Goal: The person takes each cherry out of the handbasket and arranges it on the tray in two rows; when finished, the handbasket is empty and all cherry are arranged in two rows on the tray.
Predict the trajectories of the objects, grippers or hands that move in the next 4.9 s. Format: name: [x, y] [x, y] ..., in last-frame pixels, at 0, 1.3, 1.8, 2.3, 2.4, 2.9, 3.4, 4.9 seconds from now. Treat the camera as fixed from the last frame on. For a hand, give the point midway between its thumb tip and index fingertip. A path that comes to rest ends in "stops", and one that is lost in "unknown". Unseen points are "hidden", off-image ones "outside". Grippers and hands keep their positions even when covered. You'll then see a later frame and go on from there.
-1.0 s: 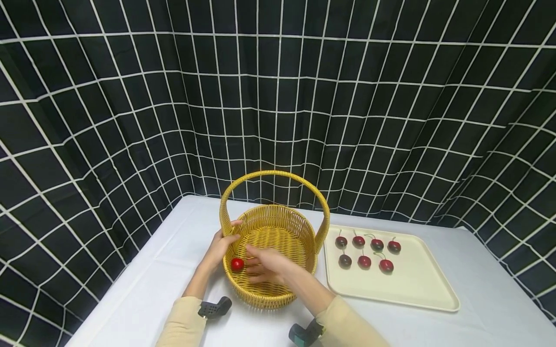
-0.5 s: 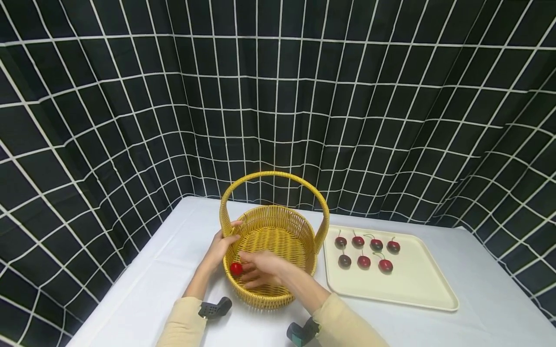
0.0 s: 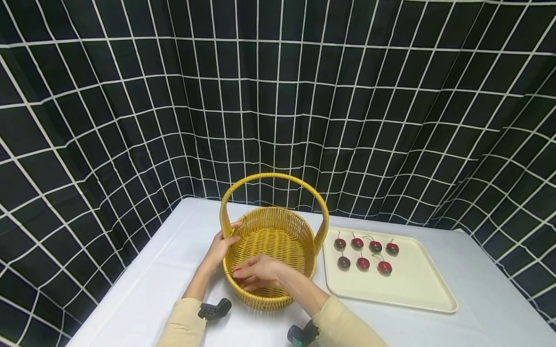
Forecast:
red cherry: [236, 276] [264, 264] [280, 261] [300, 261] [304, 264] [331, 278] [365, 276] [400, 271]
right hand: [239, 275] [267, 265] [285, 260] [305, 261] [309, 263] [335, 277] [370, 274] [407, 269]

